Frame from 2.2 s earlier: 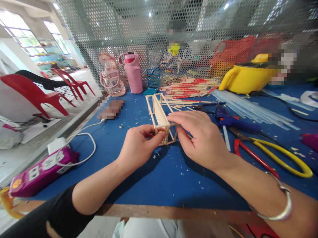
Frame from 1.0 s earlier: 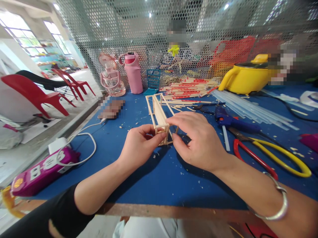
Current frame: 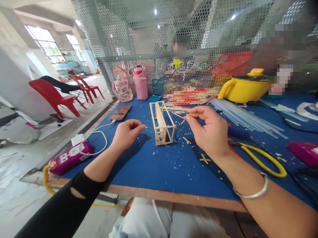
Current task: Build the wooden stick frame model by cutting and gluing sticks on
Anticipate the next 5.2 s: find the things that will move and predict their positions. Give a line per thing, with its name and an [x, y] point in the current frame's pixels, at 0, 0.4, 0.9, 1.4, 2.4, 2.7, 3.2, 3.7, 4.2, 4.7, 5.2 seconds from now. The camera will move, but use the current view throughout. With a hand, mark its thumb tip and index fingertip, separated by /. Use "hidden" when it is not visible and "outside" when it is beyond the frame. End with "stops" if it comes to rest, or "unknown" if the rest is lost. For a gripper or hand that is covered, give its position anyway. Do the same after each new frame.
wooden stick frame model: [162, 123] [162, 123] [163, 123] [167, 121] stops
short wooden stick: [183, 121] [187, 117] [192, 113] [196, 109] [183, 121] [182, 122] [182, 122] [183, 122] [185, 139] [182, 136] [180, 134]
left hand: [145, 126]/[141, 129] [151, 142]/[151, 132] [161, 147]/[165, 141] [162, 141]/[165, 136] [155, 132]/[163, 124] [153, 129]/[157, 127] [151, 123]/[154, 125] [150, 127]/[156, 128] [154, 126]/[158, 128] [156, 126]/[158, 126] [160, 129]/[162, 126]
right hand: [188, 116]/[189, 113] [205, 107]/[214, 100] [201, 114]/[204, 112] [198, 112]/[196, 110] [190, 121]/[185, 123] [189, 132]/[185, 130] [187, 127]/[185, 128] [188, 130]/[183, 129] [187, 157]/[190, 160] [189, 167]/[180, 158] [180, 134]/[181, 134]

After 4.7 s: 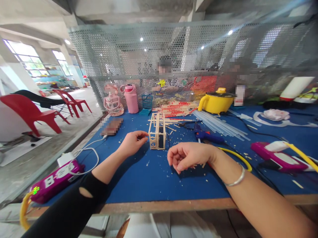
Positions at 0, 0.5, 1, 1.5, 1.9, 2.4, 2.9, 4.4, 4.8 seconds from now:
short wooden stick: [171, 145] [169, 143] [161, 133] [160, 133] [160, 133] [160, 133] [160, 133] [167, 129] [160, 130]
left hand: [148, 138]/[149, 137] [152, 140]/[153, 137] [155, 137]/[155, 137] [156, 139]/[155, 138] [157, 139]/[157, 139] [155, 137]/[155, 137] [157, 141]/[155, 139] [149, 138]/[149, 135] [155, 139]/[155, 138]
right hand: [178, 172]/[171, 165] [169, 143]/[170, 143] [165, 136]/[159, 131] [164, 138]/[160, 133] [164, 138]/[159, 133] [165, 140]/[160, 133] [164, 140]/[159, 133] [172, 132]/[168, 131] [166, 137]/[160, 130]

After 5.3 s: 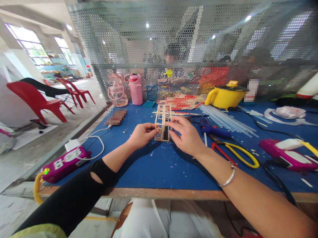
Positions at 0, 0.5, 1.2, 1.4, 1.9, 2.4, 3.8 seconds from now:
short wooden stick: [165, 124] [166, 124] [165, 124] [165, 124] [174, 120] hidden [192, 143]
left hand: [161, 130]/[161, 130] [160, 129]/[160, 129] [160, 130]/[161, 131] [160, 131]/[161, 130] [153, 128]/[152, 126] [146, 119]/[146, 120] [190, 156]/[188, 161]
right hand: [171, 130]/[165, 124] [173, 131]/[165, 124] [173, 131]/[166, 124] [173, 131]/[166, 124] [182, 123]/[176, 120] [208, 150]/[206, 152] [201, 141]/[199, 144]

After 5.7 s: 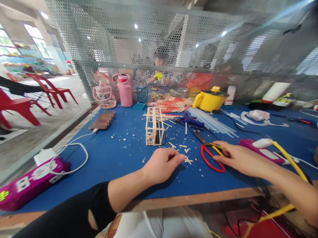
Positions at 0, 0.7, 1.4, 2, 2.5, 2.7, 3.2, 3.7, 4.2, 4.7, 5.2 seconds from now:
short wooden stick: [183, 146] [183, 146] [158, 128] [160, 129] [160, 129] [166, 123] [183, 145] hidden hidden hidden hidden
tiny wooden stick piece: hidden hidden hidden hidden hidden hidden hidden [181, 145] [177, 147] [169, 146] [170, 147]
left hand: [185, 155]/[181, 165] [171, 154]/[165, 155] [156, 135]/[153, 134] [156, 135]/[156, 133] [157, 136]/[155, 133] [157, 144]/[157, 137] [155, 138]/[152, 139] [159, 140]/[155, 139] [159, 140]/[156, 140] [158, 140]/[157, 140] [169, 152]/[165, 159]
right hand: [213, 155]/[211, 145] [196, 148]/[192, 140] [162, 129]/[156, 126] [165, 129]/[160, 129] [165, 130]/[161, 129] [169, 125]/[167, 122] [184, 140]/[183, 142] [183, 146]/[179, 146] [178, 143]/[178, 147] [171, 145]/[168, 145] [169, 148]/[169, 147]

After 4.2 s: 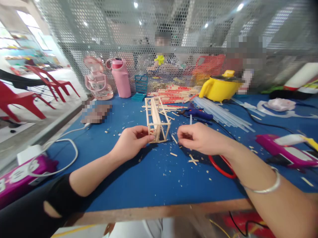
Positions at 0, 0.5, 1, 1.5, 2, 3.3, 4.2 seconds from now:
wooden stick frame model: [158, 120] [156, 120] [156, 119] [156, 119] [156, 119] [152, 115] [152, 115]
tiny wooden stick piece: [179, 143] [169, 143] [170, 146] [167, 148] [162, 146] [154, 129] [151, 129]
left hand: [157, 136]/[154, 135] [156, 136]/[155, 136] [169, 153]/[163, 160] [173, 148]/[167, 157] [161, 142]/[158, 150] [155, 131]/[158, 129] [156, 131]/[160, 128]
right hand: [180, 140]/[180, 143] [172, 142]/[168, 142] [169, 147]/[169, 145] [168, 152]/[168, 150] [164, 144]/[163, 147] [157, 130]/[156, 134] [155, 131]/[155, 130]

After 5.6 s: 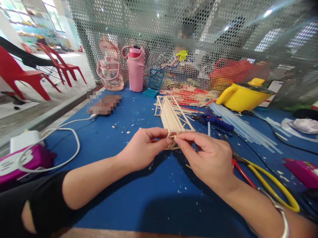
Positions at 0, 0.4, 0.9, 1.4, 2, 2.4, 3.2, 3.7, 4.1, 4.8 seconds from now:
wooden stick frame model: [173, 120] [172, 120] [172, 121] [172, 121] [170, 121] [170, 120] [191, 139] stops
red and yellow handled scissors: [252, 172] [252, 172] [252, 172] [252, 172] [252, 172] [252, 172] [252, 172] [288, 215] outside hidden
tiny wooden stick piece: [174, 137] [174, 136] [174, 137] [174, 137] [174, 137] [173, 135] [226, 214] [222, 196] [245, 202] [260, 207]
left hand: [178, 140]/[183, 135] [178, 140]/[182, 136] [176, 141]/[183, 136] [176, 141]/[182, 137] [175, 142]/[182, 138] [175, 141]/[179, 135] [237, 222]/[224, 218] [230, 203]/[219, 197] [254, 209]/[240, 203] [269, 213]/[247, 208]
right hand: [179, 139]/[176, 137] [179, 138]/[176, 138] [179, 138]/[176, 137] [179, 139]/[176, 136] [178, 139]/[176, 141] [179, 139]/[175, 139] [247, 209]/[235, 189] unknown

